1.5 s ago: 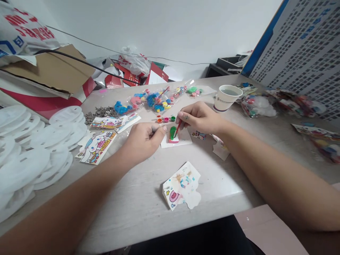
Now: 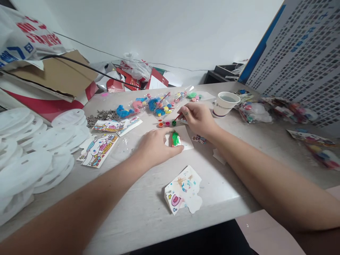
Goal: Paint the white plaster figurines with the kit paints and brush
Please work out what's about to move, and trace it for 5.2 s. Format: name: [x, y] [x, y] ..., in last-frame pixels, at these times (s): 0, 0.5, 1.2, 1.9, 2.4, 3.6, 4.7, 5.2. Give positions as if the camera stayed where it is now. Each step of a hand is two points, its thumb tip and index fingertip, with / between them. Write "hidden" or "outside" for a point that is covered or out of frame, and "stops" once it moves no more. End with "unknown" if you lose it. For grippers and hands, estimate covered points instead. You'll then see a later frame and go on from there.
thin red paintbrush: [179, 115] [178, 117] [181, 128] [183, 134] [184, 134] [182, 120] [181, 132] [179, 130]
left hand: [181, 146]/[177, 133] [179, 138]/[171, 127] [179, 150]/[175, 128] [179, 149]/[174, 136] stops
right hand: [181, 106]/[180, 116] [178, 112]/[178, 119] [178, 113]/[182, 126] [176, 130]/[183, 136] [179, 129]/[184, 136] [185, 111]/[184, 120] [178, 119]/[183, 130] [177, 123]/[181, 131]

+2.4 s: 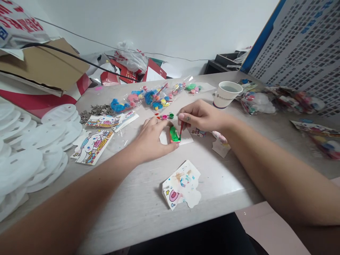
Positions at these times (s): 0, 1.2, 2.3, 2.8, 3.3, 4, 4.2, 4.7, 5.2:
thin red paintbrush: [181, 127] [180, 113] [179, 126] [176, 124] [180, 119] [180, 113] [179, 110] [174, 126] [180, 125]
right hand: [175, 122]/[181, 130] [182, 103]/[182, 113] [174, 112]/[180, 123] [174, 116]/[179, 125] [177, 108]/[179, 118] [180, 102]/[182, 111] [180, 98]/[182, 107] [172, 120]/[177, 127] [177, 115]/[179, 124]

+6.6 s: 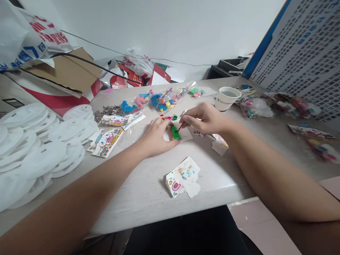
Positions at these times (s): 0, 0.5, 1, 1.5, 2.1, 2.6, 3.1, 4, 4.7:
thin red paintbrush: [181, 126] [182, 130] [183, 132] [185, 133] [181, 112] [179, 114] [183, 124] [183, 119] [181, 116]
left hand: [179, 140]/[174, 129] [179, 141]/[175, 128] [179, 140]/[175, 128] [179, 140]/[175, 128] [177, 140]/[173, 128] [177, 140]/[174, 127] [177, 141]/[175, 123] [177, 141]/[177, 122] [177, 142]/[174, 124]
right hand: [183, 122]/[184, 130] [184, 126]/[188, 134] [187, 129]/[189, 136] [186, 127]/[192, 135] [185, 107]/[183, 115] [182, 110]/[182, 117] [179, 118]/[184, 126] [185, 107]/[185, 118] [184, 106]/[182, 117]

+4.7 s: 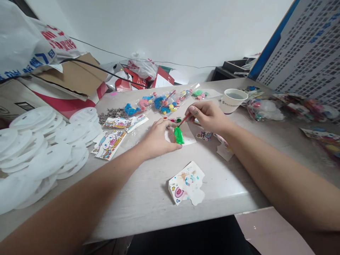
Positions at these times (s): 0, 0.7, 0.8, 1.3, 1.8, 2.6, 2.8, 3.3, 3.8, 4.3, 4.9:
small painted plaster figurine: [178, 136] [178, 136] [178, 136] [178, 136] [177, 135] [172, 130] [169, 128] [172, 129] [171, 131] [169, 130] [168, 135]
thin red paintbrush: [185, 119] [182, 120] [183, 122] [180, 122] [181, 124] [178, 129] [179, 122] [185, 114] [182, 119] [191, 102] [187, 117]
left hand: [180, 145]/[177, 127] [180, 145]/[176, 127] [180, 145]/[176, 127] [181, 145]/[175, 127] [181, 144]/[173, 127] [176, 139]/[167, 125] [174, 137]/[165, 123] [175, 141]/[176, 121] [170, 144]/[178, 122] [157, 142]/[175, 125] [167, 149]/[176, 127]
right hand: [187, 109]/[185, 119] [187, 110]/[185, 120] [186, 111]/[184, 121] [186, 112]/[184, 122] [184, 117]/[183, 126] [185, 127]/[178, 131] [187, 118]/[181, 124] [188, 98]/[188, 120] [192, 100]/[189, 121] [214, 84]/[197, 100] [197, 108]/[187, 119]

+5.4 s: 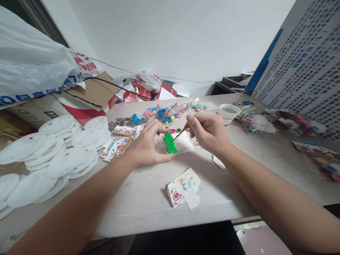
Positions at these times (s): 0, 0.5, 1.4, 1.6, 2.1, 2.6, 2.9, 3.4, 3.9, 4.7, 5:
small painted plaster figurine: [170, 144] [173, 145] [172, 141] [173, 142] [174, 143] [174, 143] [173, 142] [173, 141] [172, 141] [168, 135] [165, 136]
thin red paintbrush: [182, 130] [179, 134] [228, 103] [231, 101] [237, 103] [235, 103] [234, 105] [237, 135] [235, 152] [228, 143] [216, 145]
left hand: [173, 153]/[167, 136] [175, 154]/[168, 138] [176, 150]/[168, 135] [176, 151]/[168, 136] [176, 153]/[170, 137] [176, 152]/[170, 136] [176, 152]/[170, 136] [175, 151]/[170, 135] [175, 151]/[170, 135] [172, 145]/[166, 130] [168, 144]/[165, 128]
right hand: [185, 118]/[187, 134] [182, 118]/[188, 137] [227, 101]/[232, 108] [228, 103]/[233, 107] [229, 107]/[238, 109] [230, 102]/[239, 106] [231, 105]/[237, 107] [238, 126]/[257, 137] [247, 150]/[249, 155] [237, 144]/[239, 146] [216, 140]/[215, 143]

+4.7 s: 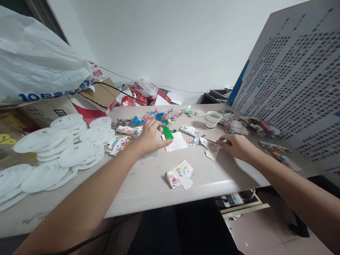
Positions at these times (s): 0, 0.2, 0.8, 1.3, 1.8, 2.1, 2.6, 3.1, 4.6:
small painted plaster figurine: [167, 133] [165, 134] [153, 125] [141, 116] [156, 115] [161, 122] [146, 109] [142, 108] [170, 131]
thin red paintbrush: [214, 142] [205, 141] [200, 141] [200, 141] hidden hidden hidden hidden hidden
clear plastic bag: hidden hidden [153, 147] [151, 135] [161, 136] [165, 139] [165, 132] [160, 131] [166, 146]
right hand: [220, 141]/[221, 144] [204, 136]/[204, 140] [157, 157]/[151, 140] [159, 138]/[158, 140] [161, 131]/[164, 134] [166, 130]/[168, 134] [168, 132]/[168, 129] [164, 131]/[163, 129] [163, 146]/[167, 143]

